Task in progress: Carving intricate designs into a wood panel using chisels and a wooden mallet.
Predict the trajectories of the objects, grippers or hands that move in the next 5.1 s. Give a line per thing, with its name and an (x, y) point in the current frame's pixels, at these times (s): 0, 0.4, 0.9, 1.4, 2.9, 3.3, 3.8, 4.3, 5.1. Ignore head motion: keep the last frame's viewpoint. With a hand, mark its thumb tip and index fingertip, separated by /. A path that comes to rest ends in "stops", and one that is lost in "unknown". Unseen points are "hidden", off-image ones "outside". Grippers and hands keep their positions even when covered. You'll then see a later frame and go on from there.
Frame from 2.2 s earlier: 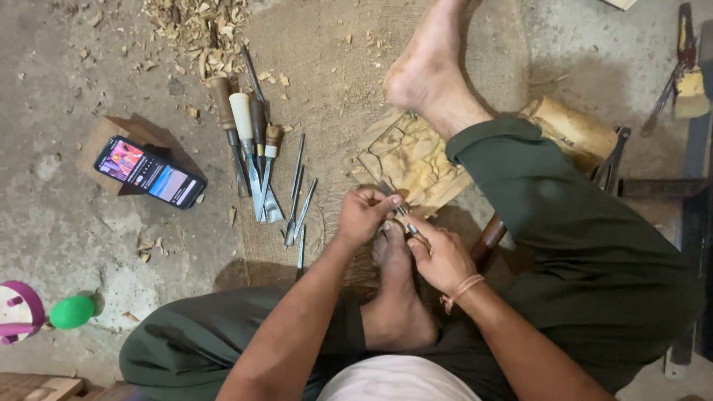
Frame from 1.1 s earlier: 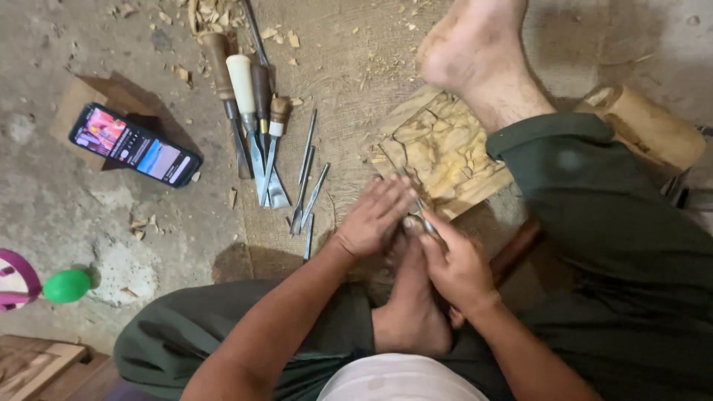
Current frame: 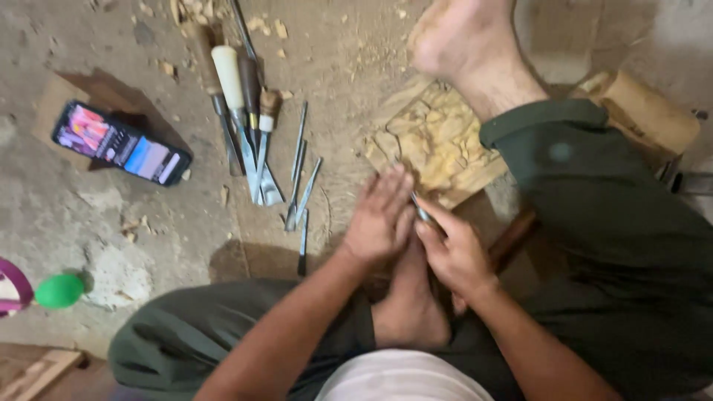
wooden-handled carving chisel: (424, 216) (431, 216) (428, 210) (421, 206) (420, 211) (417, 207) (418, 203) (417, 200) (409, 182)
left hand: (410, 214)/(408, 178) (420, 213)/(413, 172) (419, 214)/(412, 174) (416, 209)/(406, 170) (413, 210)/(411, 173) (410, 200)/(410, 169) (411, 198)/(412, 167) (407, 192)/(410, 162) (413, 193)/(394, 143)
right hand: (421, 226)/(420, 200) (426, 226)/(426, 199) (427, 221)/(425, 193) (419, 216)/(418, 186) (417, 221)/(418, 193) (412, 213)/(410, 187) (413, 211)/(411, 184) (410, 199)/(411, 176) (411, 196)/(403, 165)

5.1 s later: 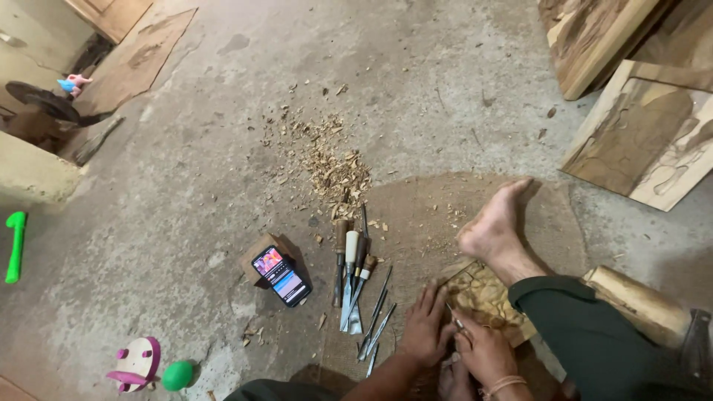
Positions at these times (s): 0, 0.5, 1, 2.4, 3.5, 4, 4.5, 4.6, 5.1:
wooden-handled carving chisel: (458, 323) (479, 319) (464, 325) (491, 355) (469, 367) (368, 314) (376, 317) (374, 319) (366, 318)
small carved wood panel: (488, 301) (488, 301) (488, 301) (488, 301) (488, 301) (482, 313) (471, 313) (473, 305) (445, 325)
left hand: (459, 326)/(448, 287) (455, 334)/(441, 294) (455, 336)/(448, 303) (480, 367)/(474, 331) (457, 353)/(455, 332) (373, 325)/(377, 331) (389, 344)/(384, 329) (387, 345)/(381, 328) (384, 339)/(378, 330)
right hand: (459, 334)/(454, 310) (481, 342)/(479, 312) (463, 341)/(460, 323) (490, 380)/(486, 350) (481, 363)/(474, 345) (517, 354)/(500, 327) (458, 331)/(463, 311) (488, 322)/(501, 290) (480, 358)/(500, 331)

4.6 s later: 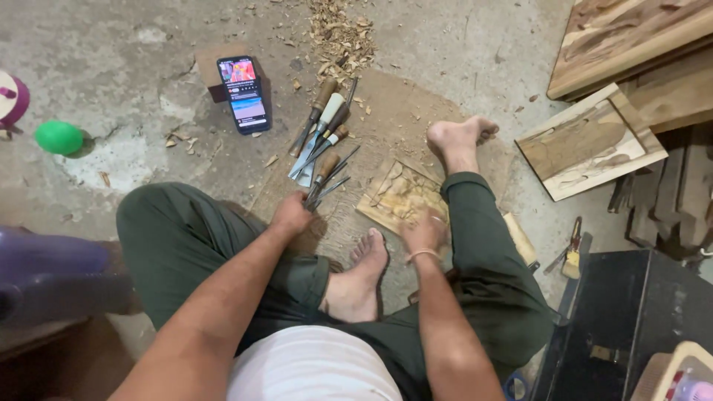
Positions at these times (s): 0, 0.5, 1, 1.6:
wooden-handled carving chisel: (320, 179) (317, 173) (315, 196) (315, 196)
small carved wood panel: (405, 203) (392, 202) (388, 207) (386, 243)
left hand: (308, 213)/(307, 198) (312, 205)/(307, 196) (355, 303)/(322, 280) (353, 312)/(333, 274)
right hand: (403, 224)/(424, 204) (392, 242)/(412, 231) (419, 218)/(442, 202) (416, 275)/(415, 270)

